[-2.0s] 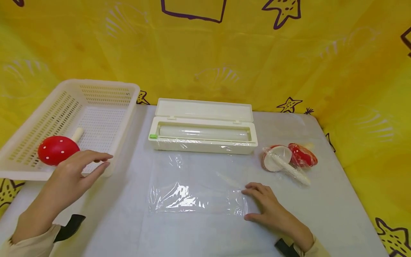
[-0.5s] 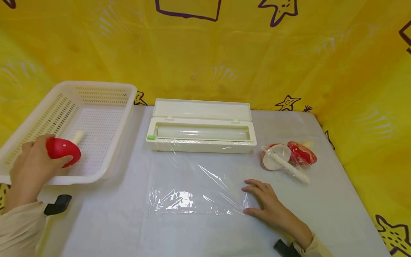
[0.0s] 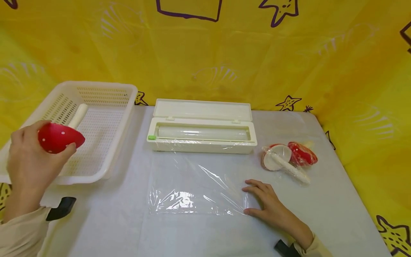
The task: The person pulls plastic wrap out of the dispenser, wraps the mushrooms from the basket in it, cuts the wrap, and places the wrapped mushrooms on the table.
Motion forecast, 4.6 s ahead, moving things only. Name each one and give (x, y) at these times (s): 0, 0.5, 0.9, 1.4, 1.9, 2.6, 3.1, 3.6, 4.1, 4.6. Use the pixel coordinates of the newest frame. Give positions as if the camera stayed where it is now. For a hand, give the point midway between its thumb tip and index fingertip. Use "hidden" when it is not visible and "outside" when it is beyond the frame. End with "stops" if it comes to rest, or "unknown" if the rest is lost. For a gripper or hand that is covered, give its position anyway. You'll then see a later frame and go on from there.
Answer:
red spotted toy mushroom: (64, 134) (85, 134) (114, 140) (155, 156) (184, 171) (192, 177) stops
left hand: (50, 135) (76, 133) (105, 143) (149, 159) (179, 175) (187, 180) (180, 177) (164, 205) (161, 204) (158, 192)

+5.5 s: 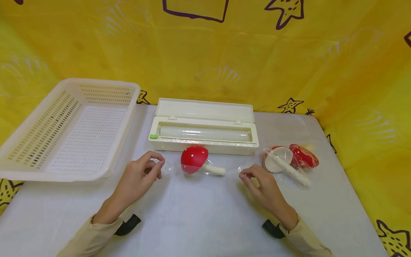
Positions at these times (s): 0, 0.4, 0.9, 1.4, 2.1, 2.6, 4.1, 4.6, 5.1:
red spotted toy mushroom: (198, 161) (198, 160) (198, 160) (199, 161) (200, 165) (202, 164) (202, 150) (202, 149) (202, 139)
clear plastic wrap sheet: (204, 167) (205, 164) (206, 159) (206, 158) (208, 162) (207, 162) (209, 152) (209, 152) (209, 143)
left hand: (160, 165) (162, 155) (171, 145) (181, 146) (186, 153) (190, 163) (192, 155) (191, 152) (191, 141)
right hand: (239, 179) (239, 170) (233, 155) (226, 152) (226, 163) (215, 174) (224, 156) (221, 161) (224, 147)

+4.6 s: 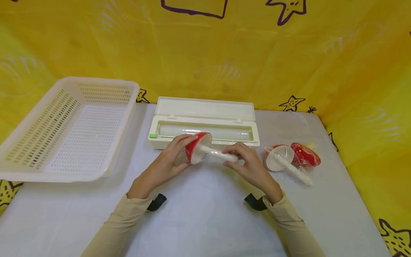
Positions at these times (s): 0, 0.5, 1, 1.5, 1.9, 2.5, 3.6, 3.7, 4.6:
red spotted toy mushroom: (202, 148) (202, 139) (202, 136) (201, 134) (200, 129) (200, 127) (199, 127) (199, 128) (200, 157)
clear plastic wrap sheet: (209, 151) (209, 142) (209, 138) (209, 136) (209, 132) (208, 132) (210, 132) (210, 133) (208, 158)
left hand: (191, 152) (191, 140) (195, 133) (193, 135) (192, 131) (191, 130) (191, 130) (192, 131) (192, 153)
right hand: (221, 160) (224, 146) (223, 141) (223, 137) (224, 132) (224, 130) (231, 131) (231, 132) (223, 161)

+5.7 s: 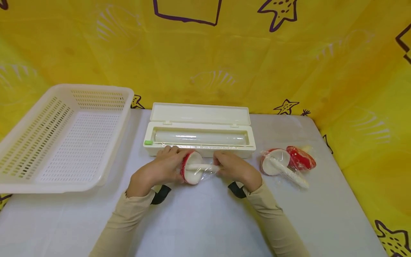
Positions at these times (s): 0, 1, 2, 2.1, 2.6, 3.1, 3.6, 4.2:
left hand: (188, 168) (150, 136) (148, 142) (147, 147) (159, 157) (152, 161) (146, 145) (153, 139)
right hand: (217, 171) (211, 167) (205, 175) (206, 174) (211, 170) (216, 168) (214, 168) (203, 164)

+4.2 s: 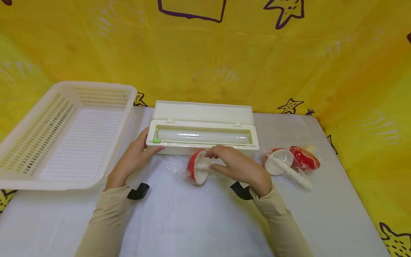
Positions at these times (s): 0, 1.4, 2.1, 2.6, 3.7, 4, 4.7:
green slide cutter: (157, 141) (155, 141) (164, 141) (185, 142) (223, 145) (232, 145) (237, 145)
right hand: (206, 163) (151, 142) (162, 142) (183, 144) (223, 147) (232, 147) (237, 148)

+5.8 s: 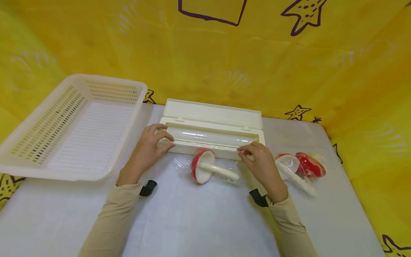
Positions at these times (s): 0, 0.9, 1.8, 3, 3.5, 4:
left hand: (169, 145) (184, 162) (201, 163) (202, 163) (196, 170) (203, 176)
right hand: (237, 154) (218, 173) (220, 176) (215, 173) (218, 173) (219, 171)

